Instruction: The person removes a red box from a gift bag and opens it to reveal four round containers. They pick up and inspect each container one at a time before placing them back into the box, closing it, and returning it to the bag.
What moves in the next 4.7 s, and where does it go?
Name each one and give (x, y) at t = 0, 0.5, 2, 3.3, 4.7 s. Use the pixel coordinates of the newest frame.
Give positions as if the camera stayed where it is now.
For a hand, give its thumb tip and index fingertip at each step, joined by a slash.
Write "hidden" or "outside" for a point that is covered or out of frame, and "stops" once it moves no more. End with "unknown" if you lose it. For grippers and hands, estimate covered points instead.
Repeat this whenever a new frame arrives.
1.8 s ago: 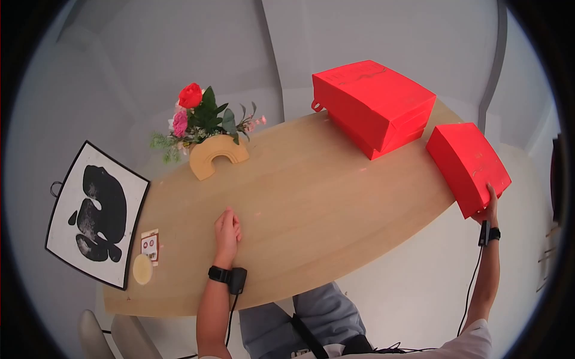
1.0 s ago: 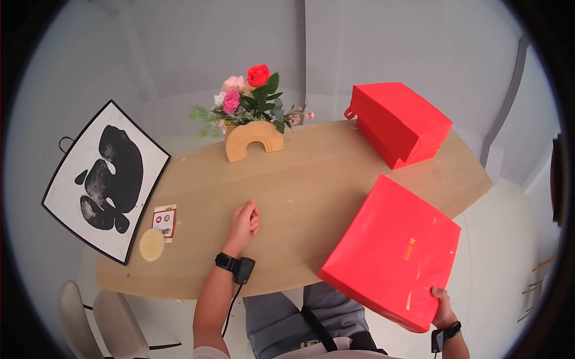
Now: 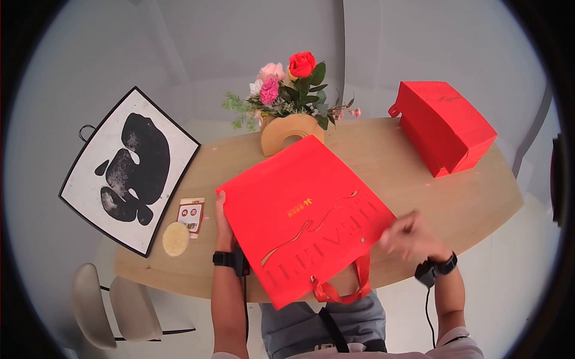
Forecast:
left hand: (220, 190)/(241, 186) (229, 173)/(250, 176) stops
right hand: (384, 234)/(387, 245) (370, 177)/(359, 185) (367, 181)/(358, 181) stops

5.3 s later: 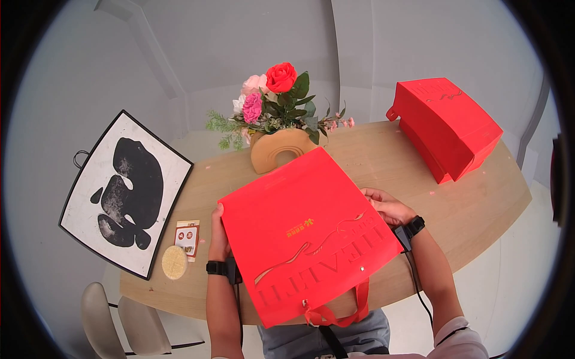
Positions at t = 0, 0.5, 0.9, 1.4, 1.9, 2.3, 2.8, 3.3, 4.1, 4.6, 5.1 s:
red gift bag with ribbon handles: (305, 233) (306, 235) (305, 234) (305, 234) (305, 235) (305, 234) (306, 235) (306, 234) (305, 241) (301, 244) (304, 240)
right hand: (367, 201)/(354, 198) (366, 202)/(354, 199) (366, 201)/(355, 199) (366, 201)/(355, 199) (366, 202)/(355, 199) (366, 201)/(355, 198) (371, 205)/(363, 202) (423, 241)/(423, 245) (372, 311)/(367, 310) (382, 332)/(373, 326) (359, 327)/(356, 318)

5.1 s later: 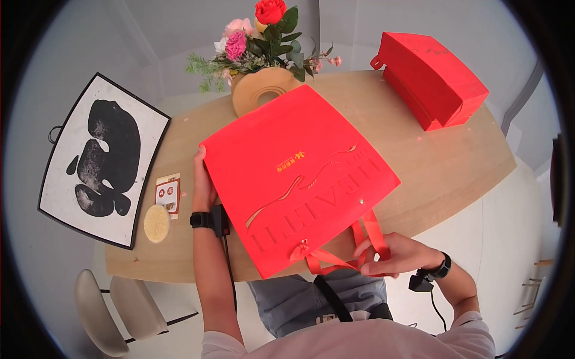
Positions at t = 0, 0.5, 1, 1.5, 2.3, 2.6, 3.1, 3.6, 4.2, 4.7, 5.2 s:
red gift bag with ribbon handles: (296, 175) (295, 175) (297, 172) (294, 173) (316, 173) (321, 172) (325, 172) (327, 173) (321, 183) (307, 178) (254, 179)
flat red HEALTH box: hidden hidden hidden hidden hidden hidden hidden hidden hidden (323, 180) (348, 202)
left hand: (200, 145)/(221, 142) (199, 145)/(221, 141) (201, 145)/(223, 142) (203, 146)/(213, 142) (318, 244)/(324, 212) (307, 234)/(311, 222) (327, 234)/(327, 229) (356, 247)/(351, 228) (212, 180)/(216, 196) (198, 181)/(202, 191) (171, 185)/(173, 195)
right hand: (365, 269)/(359, 260) (352, 301)/(345, 292) (353, 253)/(328, 223) (300, 190)/(318, 186) (393, 202)/(395, 205) (360, 257)/(346, 247) (364, 215)/(350, 213) (366, 198)/(347, 193) (380, 186)/(361, 180) (383, 187)/(365, 179) (401, 195)/(378, 191)

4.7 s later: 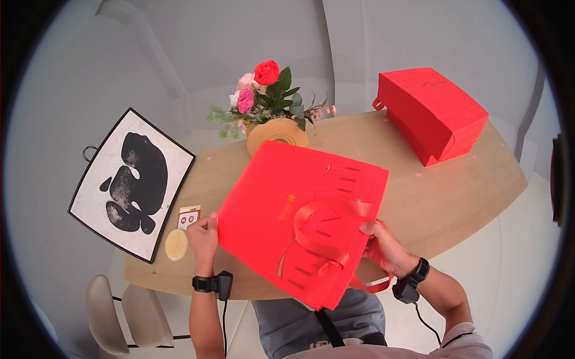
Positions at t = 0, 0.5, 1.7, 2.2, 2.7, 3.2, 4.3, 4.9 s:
red gift bag with ribbon handles: (300, 215) (262, 215) (181, 220) (129, 223) (134, 232) (159, 235) (248, 230) (410, 163)
flat red HEALTH box: (312, 218) (335, 237) (384, 239) (365, 237) (308, 239) (281, 242) hidden (288, 246)
left hand: (213, 213)/(217, 222) (191, 213)/(193, 222) (112, 233)/(117, 238) (69, 258)/(74, 258) (74, 263)/(86, 258) (88, 253)/(100, 259) (129, 214)/(143, 227) (243, 84)/(258, 101)
right hand: (362, 224)/(352, 217) (381, 230)/(364, 228) (445, 237)/(421, 231) (424, 235)/(402, 229) (347, 267)/(335, 268) (310, 290)/(300, 294) (380, 250)/(360, 238) (495, 171)/(480, 156)

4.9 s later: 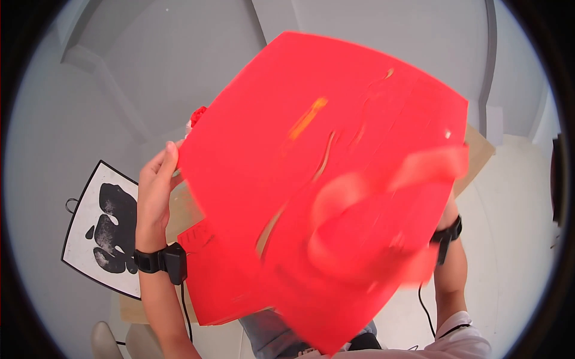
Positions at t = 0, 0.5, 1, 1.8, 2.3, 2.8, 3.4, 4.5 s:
red gift bag with ribbon handles: (328, 175) (385, 81) (377, 90) (373, 95) stops
flat red HEALTH box: (232, 271) (232, 271) (231, 257) (236, 257) (247, 246) (247, 244) (255, 247) (260, 247)
left hand: (174, 143)/(191, 152) (161, 233)/(166, 227) (174, 245)/(182, 230) (180, 238)/(199, 236) (193, 226)/(209, 226) (194, 244)/(203, 226) (202, 242)/(208, 223) (214, 250)/(209, 226)
right hand: (427, 157)/(407, 147) (428, 101)/(425, 99) (426, 106)/(425, 118) (279, 230)/(273, 218) (288, 209)/(274, 196) (299, 226)/(274, 197) (300, 211)/(291, 204) (309, 220)/(316, 229)

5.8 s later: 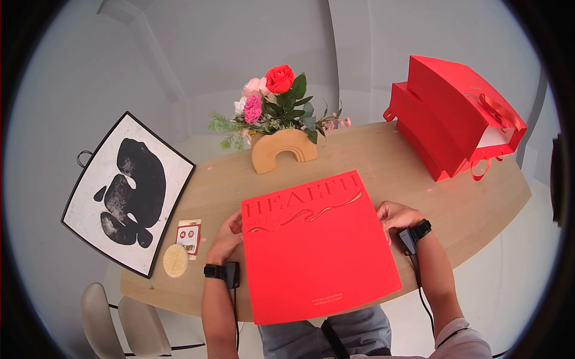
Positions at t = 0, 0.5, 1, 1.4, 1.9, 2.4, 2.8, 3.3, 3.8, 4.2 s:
left hand: (255, 234)/(251, 207) (255, 247)/(252, 208) (257, 250)/(252, 210) stops
right hand: (378, 229)/(375, 236) (378, 224)/(374, 233) (376, 215)/(374, 231) (378, 224)/(373, 234) (378, 221)/(375, 232) (376, 204)/(374, 231) (370, 202)/(374, 229) (372, 202)/(370, 229) stops

